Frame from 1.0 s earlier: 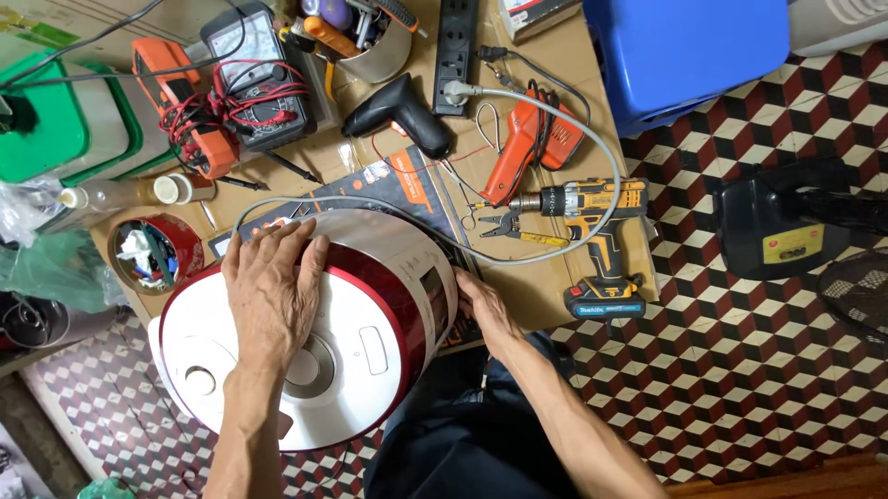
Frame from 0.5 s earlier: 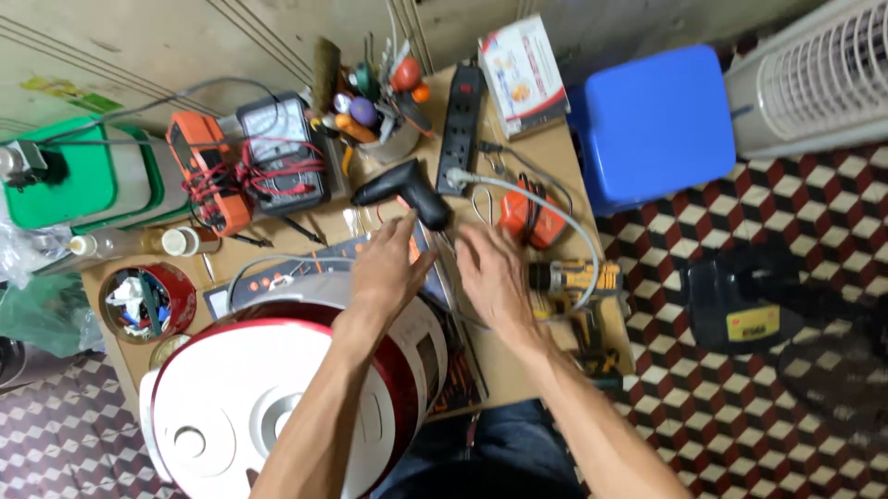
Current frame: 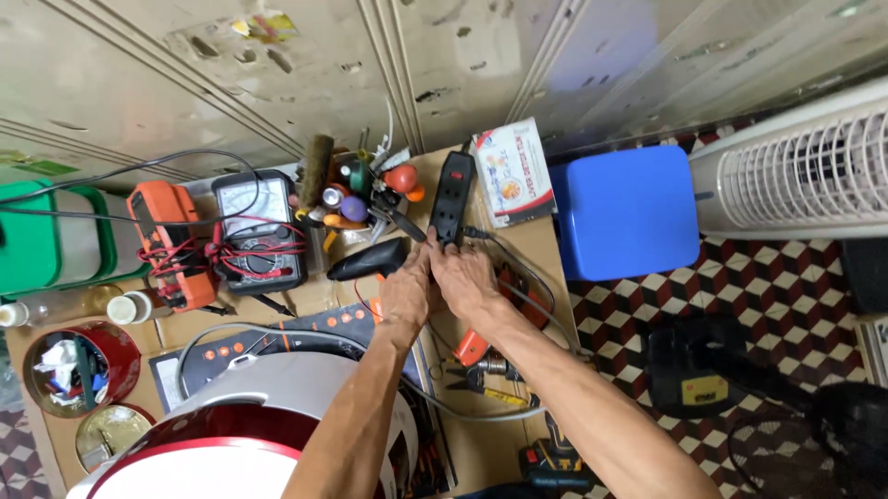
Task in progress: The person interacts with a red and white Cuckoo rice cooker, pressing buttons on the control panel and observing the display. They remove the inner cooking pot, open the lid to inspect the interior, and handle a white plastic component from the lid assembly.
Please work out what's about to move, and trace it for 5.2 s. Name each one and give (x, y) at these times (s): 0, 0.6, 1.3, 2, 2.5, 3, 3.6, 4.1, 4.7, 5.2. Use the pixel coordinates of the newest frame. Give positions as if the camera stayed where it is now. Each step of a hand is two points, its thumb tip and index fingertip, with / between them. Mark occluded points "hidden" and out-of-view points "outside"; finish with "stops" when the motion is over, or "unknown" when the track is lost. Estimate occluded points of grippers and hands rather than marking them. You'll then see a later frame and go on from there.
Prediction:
grey power cord with plug: (441, 406) (446, 404) (566, 348) outside outside outside (384, 454) (332, 455) (356, 372) (460, 327)
black power strip: (451, 198) (447, 193) outside stops
left hand: (433, 279)/(431, 238) (448, 283)/(432, 240) (501, 280)/(486, 253) outside outside outside outside outside outside outside
right hand: (449, 265)/(436, 233) (459, 265)/(449, 235) (497, 307)/(491, 275) unknown

